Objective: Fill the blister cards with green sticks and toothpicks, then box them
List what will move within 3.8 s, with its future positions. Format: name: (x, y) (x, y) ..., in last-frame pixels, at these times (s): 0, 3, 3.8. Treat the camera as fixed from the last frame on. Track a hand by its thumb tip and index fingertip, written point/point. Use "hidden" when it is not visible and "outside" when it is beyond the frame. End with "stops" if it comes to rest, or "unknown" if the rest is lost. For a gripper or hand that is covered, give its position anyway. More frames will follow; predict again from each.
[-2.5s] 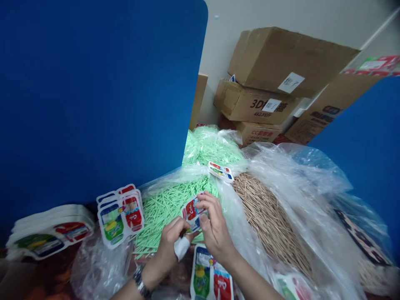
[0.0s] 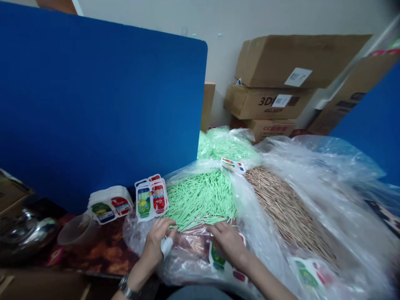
cola and lime printed pouch: (227, 257) (241, 205) (236, 207)
left hand: (174, 229)/(177, 225) (239, 204)/(235, 203) (239, 221)/(231, 223)

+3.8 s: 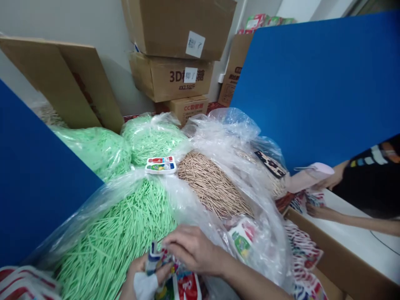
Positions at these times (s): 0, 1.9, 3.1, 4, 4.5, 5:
cola and lime printed pouch: (161, 258) (159, 238) (178, 218) (174, 228) (169, 228) (168, 223)
bunch of brown sticks: hidden (228, 216) (216, 213) (191, 209) (177, 215) (175, 218)
left hand: (173, 265)/(166, 270) (172, 245)/(171, 242) (188, 215)/(187, 217) (178, 232)/(174, 244) (175, 230)/(170, 241) (174, 229)/(173, 225)
right hand: (172, 247)/(165, 242) (225, 205)/(227, 211) (210, 206)/(208, 209) (185, 208)/(174, 211) (181, 212)/(178, 191) (181, 211)/(175, 188)

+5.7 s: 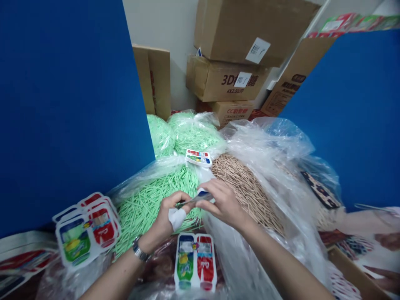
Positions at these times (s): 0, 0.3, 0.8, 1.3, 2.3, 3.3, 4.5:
cola and lime printed pouch: (196, 199) (180, 206) (168, 198) (169, 199) (169, 201) (163, 199) (175, 201)
bunch of green sticks: hidden hidden hidden hidden hidden (184, 210) (191, 184)
left hand: (192, 203)/(189, 207) (183, 208)/(178, 215) (165, 210)/(154, 216) (167, 211)/(158, 218) (168, 212)/(159, 219) (163, 209)/(155, 216) (173, 212)/(167, 221)
right hand: (199, 203)/(202, 192) (181, 201)/(187, 203) (192, 227)/(192, 226) (202, 230)/(202, 231) (182, 228)/(182, 224) (182, 222)/(180, 221) (185, 184)/(177, 190)

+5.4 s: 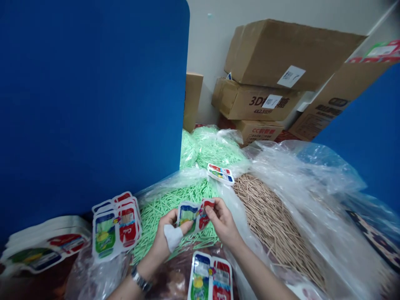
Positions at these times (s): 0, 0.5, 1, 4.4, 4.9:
cola and lime printed pouch: (196, 217) (155, 245) (118, 232) (127, 227) (127, 227)
cola and lime printed pouch: (211, 281) (211, 281) (211, 281) hidden (236, 240)
bunch of brown sticks: hidden hidden hidden (291, 229) (270, 222)
left hand: (192, 222)/(190, 215) (150, 249)/(151, 245) (114, 232)/(94, 224) unknown

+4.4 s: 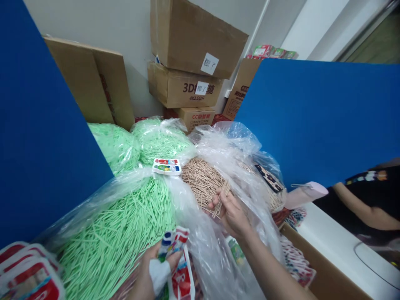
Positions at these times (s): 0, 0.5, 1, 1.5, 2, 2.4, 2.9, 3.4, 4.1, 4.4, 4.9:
cola and lime printed pouch: hidden (177, 235) (177, 227) (158, 231) (133, 231) (129, 222) (129, 225) (133, 224) (136, 225) (137, 224) (132, 228)
bunch of brown sticks: (220, 200) (198, 206) (183, 218) hidden hidden hidden hidden hidden hidden hidden hidden
right hand: (223, 193)/(218, 194) (194, 209)/(186, 210) (186, 225)/(181, 201) (167, 219)/(162, 208) (137, 225)/(139, 223) (167, 242)/(165, 239) (163, 245)/(161, 239) (162, 244)/(158, 241) (158, 246)/(157, 243) (155, 244)/(155, 242) (157, 243)/(158, 241)

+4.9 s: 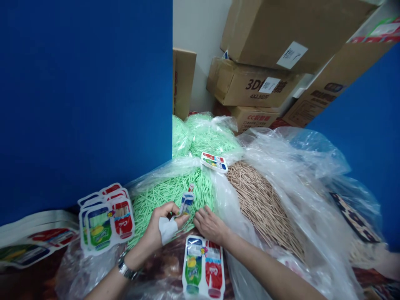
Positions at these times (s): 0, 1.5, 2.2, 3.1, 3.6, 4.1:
cola and lime printed pouch: (186, 203) (193, 206) (189, 204) (181, 208) (185, 212) (189, 220)
bunch of green sticks: (199, 215) (223, 185) (191, 206) hidden hidden hidden
single green stick: hidden hidden hidden hidden (209, 223) (210, 202)
left hand: (186, 215)/(176, 220) (190, 220)/(186, 227) (187, 219)/(187, 218) (182, 215)/(183, 211) (188, 219)/(188, 219) (193, 226)/(188, 231)
right hand: (195, 224)/(196, 223) (214, 190)/(206, 192) (205, 204)/(198, 186) (215, 213)/(213, 215) (213, 225)/(213, 226) (217, 205)/(222, 196)

